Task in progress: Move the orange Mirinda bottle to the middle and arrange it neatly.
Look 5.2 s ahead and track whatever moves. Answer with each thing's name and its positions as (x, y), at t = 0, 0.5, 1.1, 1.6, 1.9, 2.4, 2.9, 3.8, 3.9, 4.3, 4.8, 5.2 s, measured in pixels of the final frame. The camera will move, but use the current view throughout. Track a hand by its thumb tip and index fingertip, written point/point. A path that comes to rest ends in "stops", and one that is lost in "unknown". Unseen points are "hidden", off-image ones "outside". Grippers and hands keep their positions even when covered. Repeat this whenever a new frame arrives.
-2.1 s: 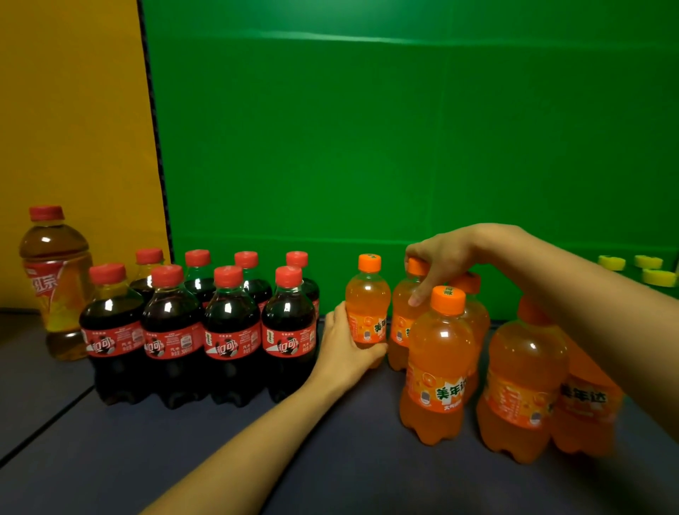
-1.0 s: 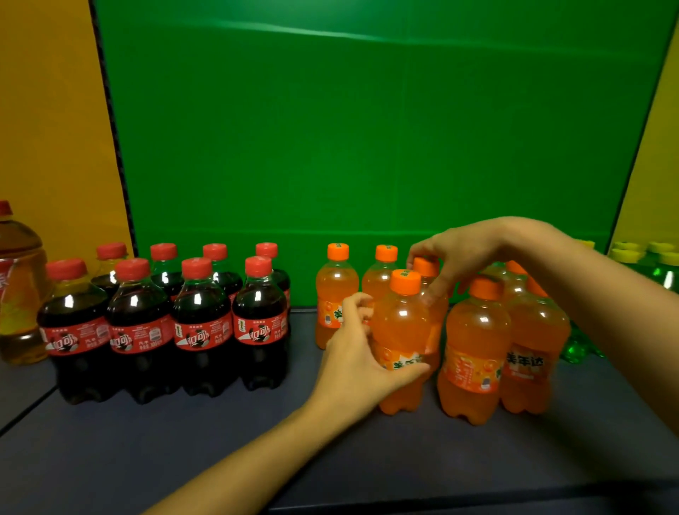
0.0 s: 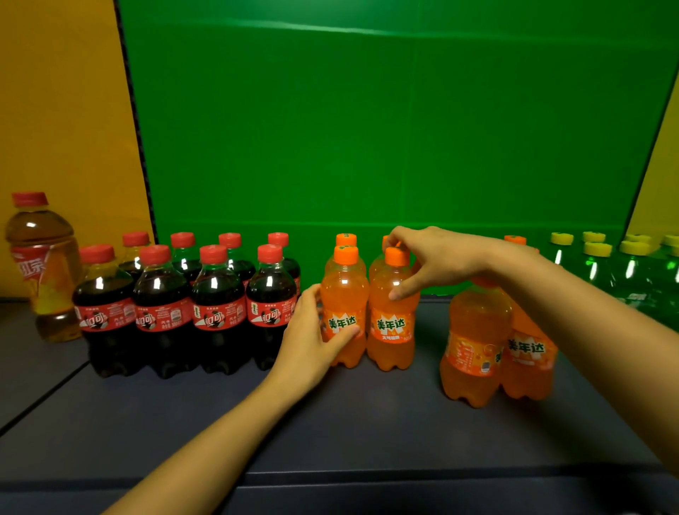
orange Mirinda bottle: (476, 340) (476, 340) (480, 332) (456, 315) (456, 304) (429, 293) (424, 291) (432, 287) (425, 270) stops
orange Mirinda bottle: (530, 342) (530, 342) (542, 331) (542, 332) (536, 326) (492, 313) (487, 298) (493, 292) (491, 285) stops
orange Mirinda bottle: hidden (519, 288) (519, 288) (519, 288) (519, 288) (519, 288) (519, 288) (519, 288) (519, 288) (519, 288) (538, 305) (547, 309)
orange Mirinda bottle: (515, 250) (515, 250) (515, 250) (515, 250) (515, 250) (515, 250) (515, 250) (515, 250) (515, 250) (503, 265) (492, 281) (510, 261)
left hand: (363, 328)/(337, 284) (377, 317)/(374, 277) (514, 384)/(464, 311) (483, 344)/(452, 297) (480, 331)/(450, 293) (449, 319)/(423, 293) (446, 319)/(418, 293) (459, 319)/(443, 268) (489, 309)/(485, 264) (544, 230)/(530, 192) (515, 270)/(509, 247) (531, 254)/(524, 222)
right hand: (386, 295)/(380, 246) (437, 254)/(434, 232) (514, 333)/(538, 274) (523, 353)/(527, 288) (506, 339)/(538, 287) (474, 329)/(500, 288) (473, 312)/(503, 285) (483, 316)/(507, 278) (509, 318)/(517, 276) (525, 307)/(563, 256) (543, 324)/(578, 266) (543, 320)/(585, 267)

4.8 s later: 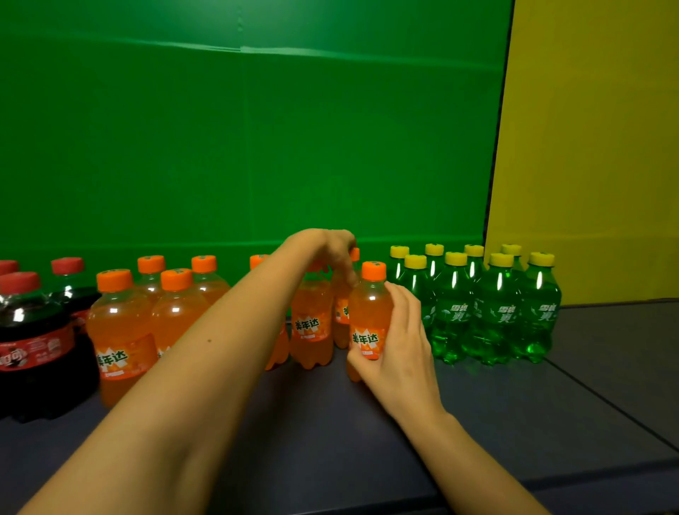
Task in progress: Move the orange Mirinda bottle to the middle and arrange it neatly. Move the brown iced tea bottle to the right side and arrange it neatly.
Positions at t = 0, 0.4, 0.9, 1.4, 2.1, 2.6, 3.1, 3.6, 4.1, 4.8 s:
orange Mirinda bottle: (122, 338) (122, 338) (122, 338) (122, 338) (122, 338) (126, 338) (146, 337) (150, 338) (153, 327) (153, 327)
orange Mirinda bottle: (178, 321) (178, 321) (178, 321) (178, 321) (178, 321) (178, 321) (209, 336) (226, 335) (242, 329) (242, 329)
orange Mirinda bottle: (370, 322) (374, 325) (372, 326) (340, 333) (319, 330) (322, 331) (323, 330) (319, 330) stops
orange Mirinda bottle: (345, 297) (358, 276) (311, 208) (269, 340) (260, 332) (260, 332) (258, 332) (252, 333) stops
left hand: (352, 285)/(354, 261) (364, 268)/(364, 235) (330, 193)/(291, 144) (292, 325)/(263, 277) (218, 312)/(183, 264) (169, 342)/(130, 297) (179, 345)/(148, 302) (163, 339)/(132, 301) (29, 358)/(35, 360) outside
right hand: (352, 344)/(383, 280) (348, 339)/(386, 280) (345, 344)/(386, 284) (312, 359)/(347, 301) (282, 358)/(324, 293) (275, 346)/(329, 285) (277, 344)/(313, 291) (276, 341)/(333, 285) (267, 340)/(260, 329) (26, 413)/(16, 400)

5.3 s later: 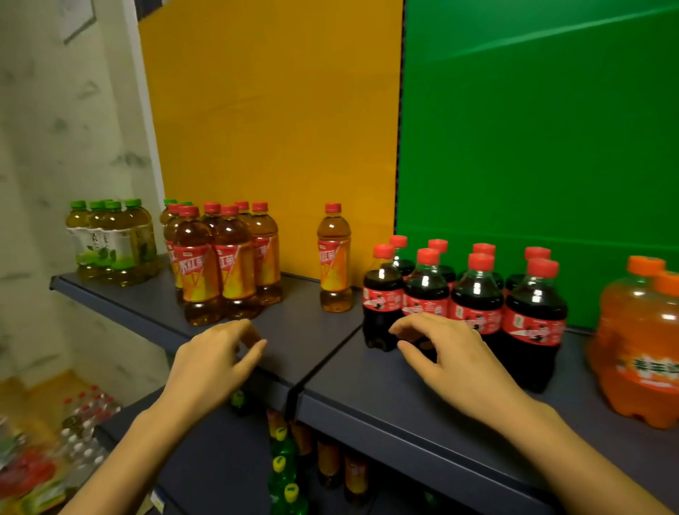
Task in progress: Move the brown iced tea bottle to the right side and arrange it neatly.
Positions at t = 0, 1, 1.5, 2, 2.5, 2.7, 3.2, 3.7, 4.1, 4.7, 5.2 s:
red-capped iced tea bottle: (334, 258) (336, 256) (337, 258) (340, 267) (341, 265) (342, 264) (321, 257) (295, 235) stops
red-capped iced tea bottle: (236, 262) (235, 259) (251, 262) (285, 263) (309, 261) (310, 261) (312, 239) stops
red-capped iced tea bottle: (196, 267) (196, 267) (196, 267) (196, 267) (196, 267) (196, 267) (196, 267) (196, 264) (196, 264) (244, 261) (282, 268)
red-capped iced tea bottle: (263, 254) (263, 254) (263, 254) (263, 254) (263, 254) (263, 254) (263, 254) (258, 252) (265, 257) (296, 272) (328, 275)
left hand: (267, 338)/(261, 339) (256, 282)/(217, 256) (266, 285)/(238, 259) (295, 288)/(281, 256) (315, 285)/(313, 253) (318, 284)/(311, 254) (271, 283)/(266, 254) (209, 279)/(176, 247) (201, 283)/(194, 264) (246, 283)/(252, 257) (280, 291)/(291, 260)
right hand: (396, 340)/(383, 326) (312, 268)/(360, 252) (316, 274)/(354, 255) (317, 284)/(356, 262) (321, 283)/(356, 266) (322, 281)/(356, 266) (299, 286)/(344, 244) (242, 261)/(275, 234) (240, 268)/(273, 250) (263, 284)/(305, 258) (299, 287)/(337, 266)

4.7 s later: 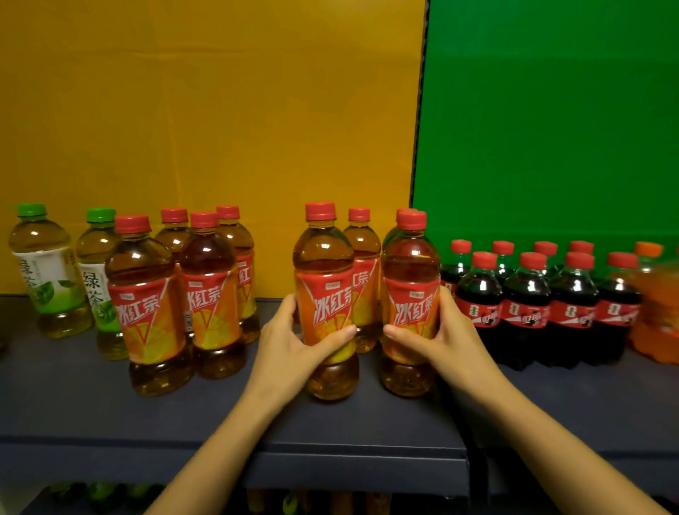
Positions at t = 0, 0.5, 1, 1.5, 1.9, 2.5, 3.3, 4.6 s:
red-capped iced tea bottle: (325, 301) (356, 298) (359, 298) (324, 289) stops
red-capped iced tea bottle: (410, 303) (417, 297) (413, 297) (389, 293) stops
red-capped iced tea bottle: (145, 306) (145, 306) (145, 306) (145, 306) (147, 304) (229, 301) (263, 282) (265, 238)
red-capped iced tea bottle: (211, 295) (211, 295) (211, 295) (211, 295) (211, 294) (302, 282) (313, 279) (297, 235)
red-capped iced tea bottle: (173, 250) (173, 250) (173, 250) (173, 250) (173, 250) (173, 250) (173, 250) (171, 287)
left hand: (362, 334)/(331, 291) (380, 331)/(352, 285) (376, 330)/(347, 285) (158, 313)/(127, 287) (172, 346)/(146, 304) (243, 341)/(225, 294) (278, 308)/(241, 277) (200, 303)/(165, 287)
right hand: (384, 329)/(403, 281) (392, 319)/(415, 283) (386, 315)/(420, 274) (286, 323)/(294, 279) (175, 335)/(228, 283) (274, 313)/(320, 282) (290, 311)/(335, 278) (187, 261)/(203, 217)

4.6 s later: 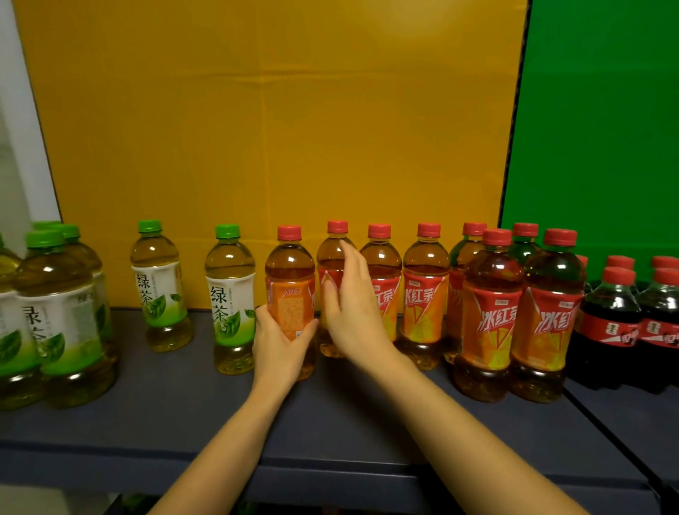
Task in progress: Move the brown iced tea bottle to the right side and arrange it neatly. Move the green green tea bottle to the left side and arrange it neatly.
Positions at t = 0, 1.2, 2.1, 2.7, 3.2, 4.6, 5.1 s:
red-capped iced tea bottle: (291, 302) (254, 301) (374, 327) (380, 319) (380, 314) stops
red-capped iced tea bottle: (333, 271) (304, 255) (433, 321) (445, 318) (452, 314) (244, 316) (244, 316)
green tea bottle: (159, 287) (159, 287) (159, 287) (159, 287) (159, 287) (187, 288) (224, 292)
green tea bottle: (231, 299) (231, 299) (231, 299) (231, 299) (231, 299) (249, 294) (247, 290)
left hand: (317, 318)/(278, 302) (290, 307)/(256, 292) (404, 360)/(374, 306) (398, 363)/(368, 310) (395, 347)/(379, 305) (206, 309)/(179, 288) (244, 315)/(219, 293)
right hand: (327, 276)/(339, 233) (276, 239)/(294, 170) (406, 297)/(435, 205) (415, 355)/(460, 298) (416, 353)/(460, 300) (242, 324)/(275, 290) (248, 317)/(277, 283)

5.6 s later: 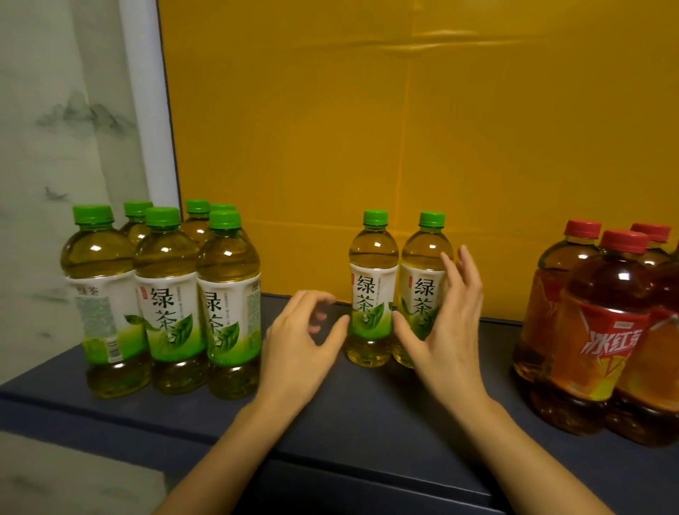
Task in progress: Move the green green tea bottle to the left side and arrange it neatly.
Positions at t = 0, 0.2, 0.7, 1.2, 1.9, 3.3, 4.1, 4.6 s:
green tea bottle: (230, 305) (230, 305) (239, 304) (360, 303) (440, 315) stops
green tea bottle: (170, 302) (170, 302) (167, 298) (176, 295) (258, 303) (371, 311) stops
green tea bottle: (106, 302) (106, 302) (106, 302) (106, 302) (106, 302) (106, 302) (118, 297) (197, 303)
green tea bottle: (220, 221) (220, 221) (220, 221) (220, 221) (220, 221) (220, 221) (247, 285) (321, 282)
left hand: (352, 314)/(340, 296) (242, 319)/(239, 312) (197, 334)/(143, 297) (208, 333)/(148, 294) (286, 343)/(248, 289) (219, 312)/(202, 283) (162, 325)/(108, 310) (221, 336)/(192, 299)
right hand: (393, 308)/(441, 251) (329, 321)/(345, 272) (191, 331)/(249, 292) (323, 331)/(357, 291) (410, 348)/(446, 295) (385, 338)/(425, 285) (215, 314)/(255, 291) (290, 305)/(338, 290)

